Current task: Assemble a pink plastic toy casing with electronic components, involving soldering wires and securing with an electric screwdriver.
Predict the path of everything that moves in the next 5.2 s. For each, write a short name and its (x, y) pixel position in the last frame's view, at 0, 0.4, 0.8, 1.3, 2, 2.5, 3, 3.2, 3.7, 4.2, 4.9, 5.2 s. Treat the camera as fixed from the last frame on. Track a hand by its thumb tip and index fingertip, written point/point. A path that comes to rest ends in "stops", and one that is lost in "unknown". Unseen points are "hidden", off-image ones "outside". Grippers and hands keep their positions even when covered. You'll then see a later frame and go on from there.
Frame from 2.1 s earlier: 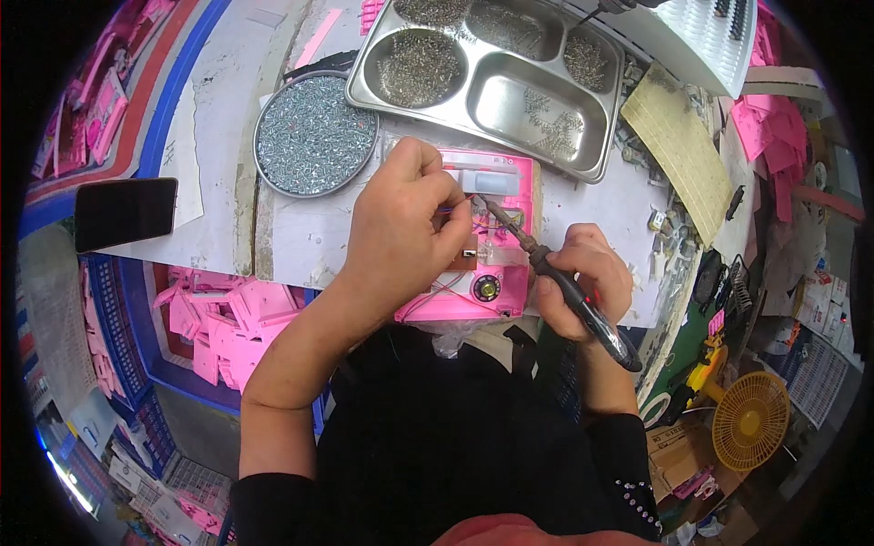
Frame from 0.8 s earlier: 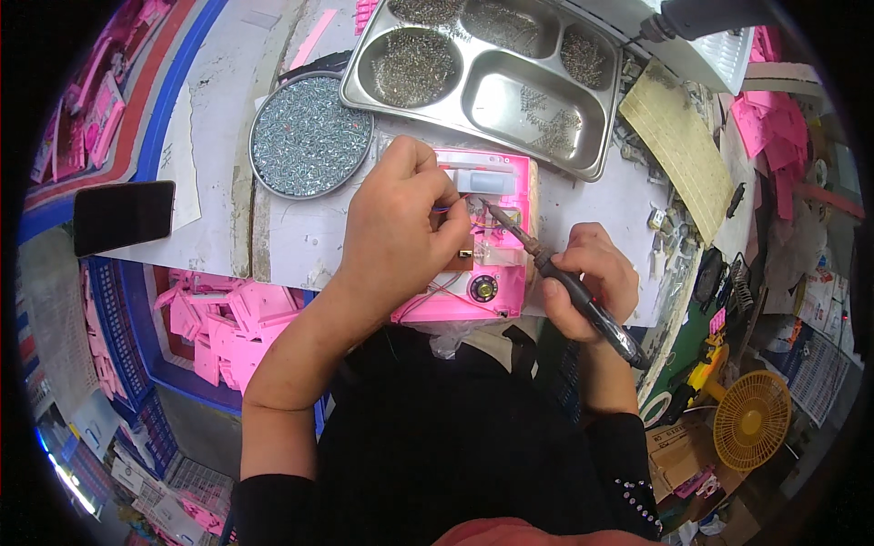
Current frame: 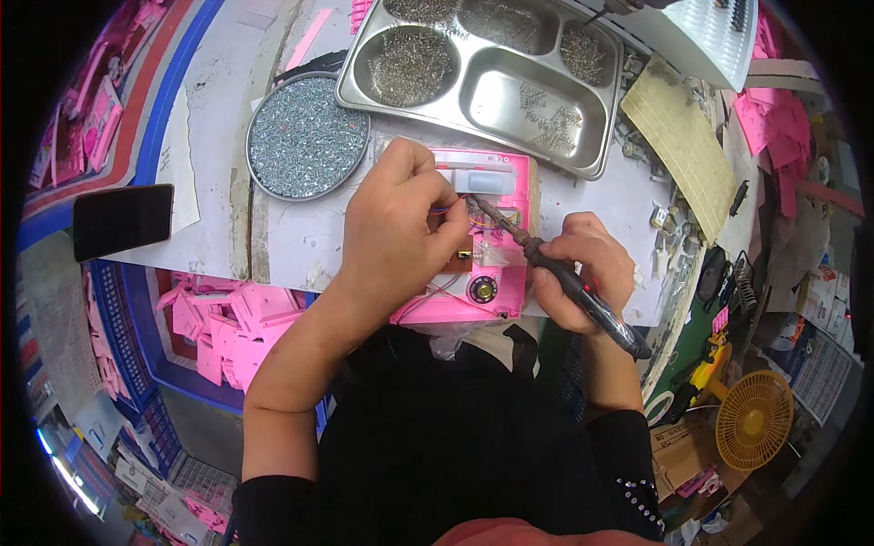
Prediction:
black soldering iron: (565, 280) (567, 279) (565, 280) (564, 279) (564, 280) (564, 280) (581, 290) (584, 293) (589, 289) (591, 290) (616, 282) (597, 273)
left hand: (456, 207)/(443, 205) (457, 207)/(442, 207) (457, 207)/(442, 206) (457, 208)/(442, 203) (457, 209)/(443, 204) (457, 206)/(442, 205) (457, 206)/(442, 205) (457, 204)/(442, 204) (452, 206)/(444, 201) (452, 206)/(444, 201) (489, 273)/(505, 255) (482, 256)/(488, 247)
right hand: (534, 269)/(548, 247) (535, 272)/(550, 247) (533, 269)/(546, 248) (535, 267)/(548, 249) (533, 266)/(546, 250) (530, 268)/(545, 252) (557, 280)/(573, 264) (560, 282)/(577, 266) (566, 279)/(584, 263) (567, 281)/(587, 266) (596, 280)/(616, 257) (557, 276)/(581, 238)

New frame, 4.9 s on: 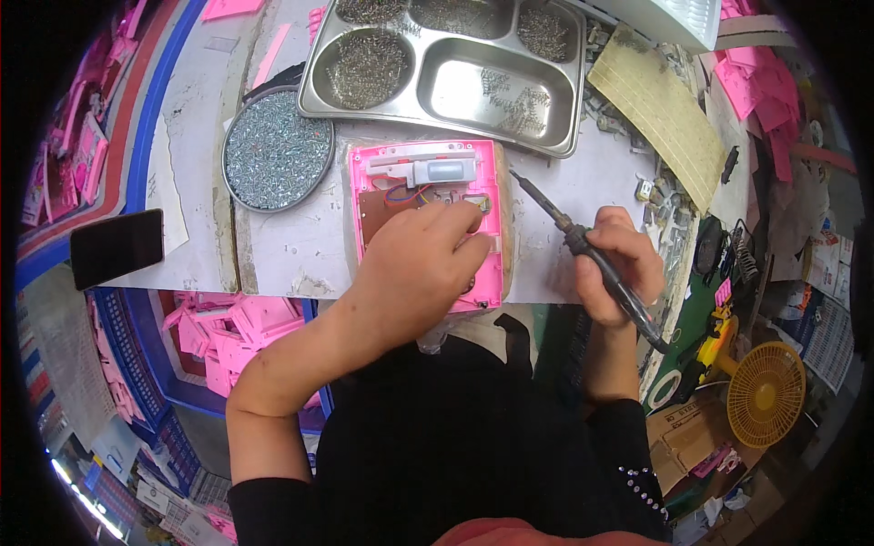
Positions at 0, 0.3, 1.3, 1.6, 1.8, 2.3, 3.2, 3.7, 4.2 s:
black soldering iron: (595, 259) (574, 252) (612, 268) (586, 277) (488, 273) (479, 277) (570, 310) (568, 307) (584, 311)
left hand: (465, 263)/(478, 243) (454, 247)/(459, 237) (455, 265)/(458, 254) (440, 258)/(445, 247) (434, 251)/(436, 236) (445, 249)/(441, 241) (442, 262)/(445, 253) stops
right hand: (575, 260)/(592, 234) (534, 260)/(552, 218) (578, 282)/(606, 243) (539, 297)/(561, 260) (459, 292)/(463, 262) (461, 292)/(458, 260) (541, 308)/(541, 289) (534, 306)/(532, 287) (564, 311)/(565, 291)

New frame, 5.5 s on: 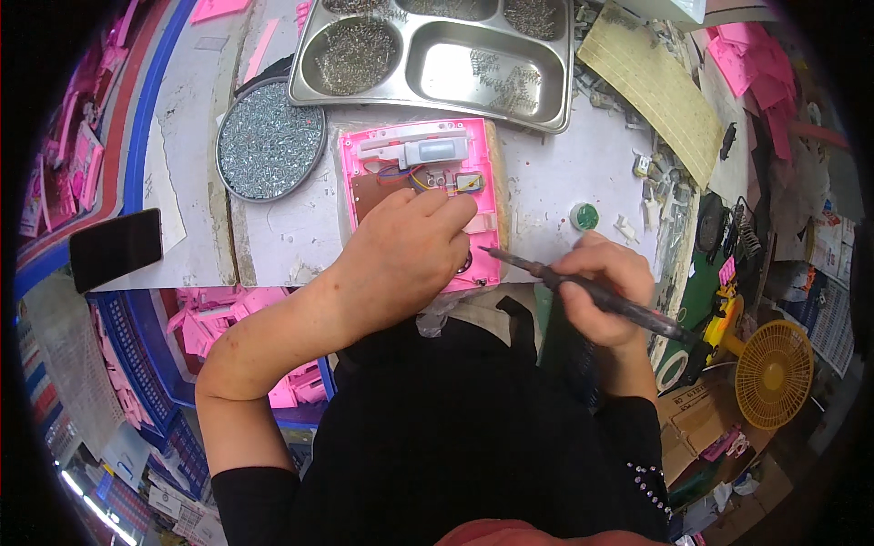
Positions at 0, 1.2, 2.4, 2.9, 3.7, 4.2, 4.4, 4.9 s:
left hand: (446, 257)/(445, 246) (427, 256)/(446, 234) (457, 228)/(473, 188) (457, 221)/(472, 187) (434, 213)/(445, 187) (437, 218)/(455, 186) (446, 214)/(465, 181) (448, 221)/(456, 184)
right hand: (564, 289)/(565, 267) (565, 252)/(569, 240) (496, 187)/(500, 186) (493, 205)/(496, 193) (488, 209)/(487, 181) (510, 206)/(514, 181) (502, 195)/(509, 182) (483, 188)/(498, 175)

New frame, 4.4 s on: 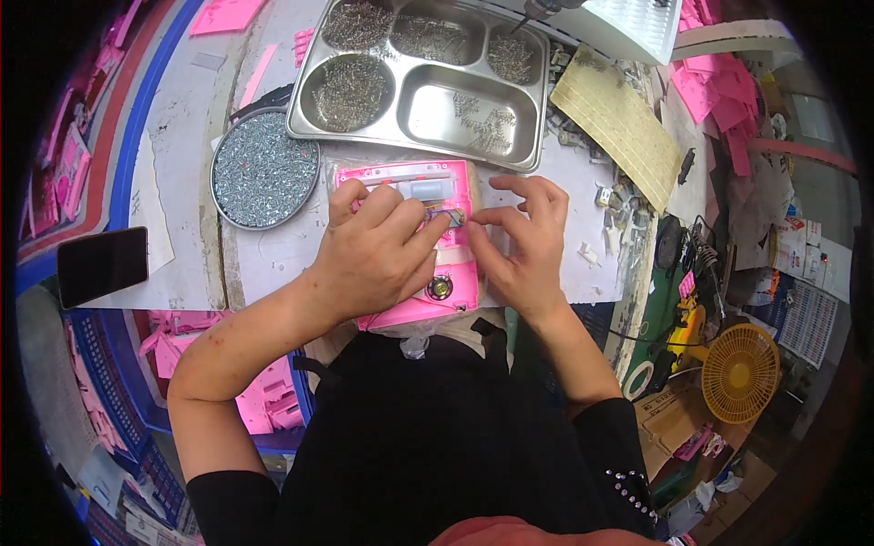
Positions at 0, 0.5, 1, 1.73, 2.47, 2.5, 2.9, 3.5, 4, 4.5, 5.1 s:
pink plastic casing cover: hidden hidden hidden (721, 91) (561, 139) (512, 130) (429, 184) (408, 239) (408, 236) (415, 231) (418, 228)
left hand: (426, 247)/(444, 218) (427, 253)/(435, 220) (422, 252)/(442, 222) (417, 263)/(440, 230) (413, 253)/(423, 198) (417, 233)/(427, 181) (382, 259)/(333, 168) (377, 294)/(340, 224) (362, 295)/(342, 256) (378, 334)/(369, 329) (376, 334)/(368, 333)
right hand: (476, 229)/(482, 218) (459, 223)/(473, 212) (648, 133)/(654, 123) (700, 103)/(704, 102) (580, 258)/(619, 196) (554, 251)/(590, 178) (502, 259)/(536, 184) (463, 289)/(464, 234) (463, 281)/(454, 229) (393, 321)/(359, 294) (389, 311)/(361, 288)

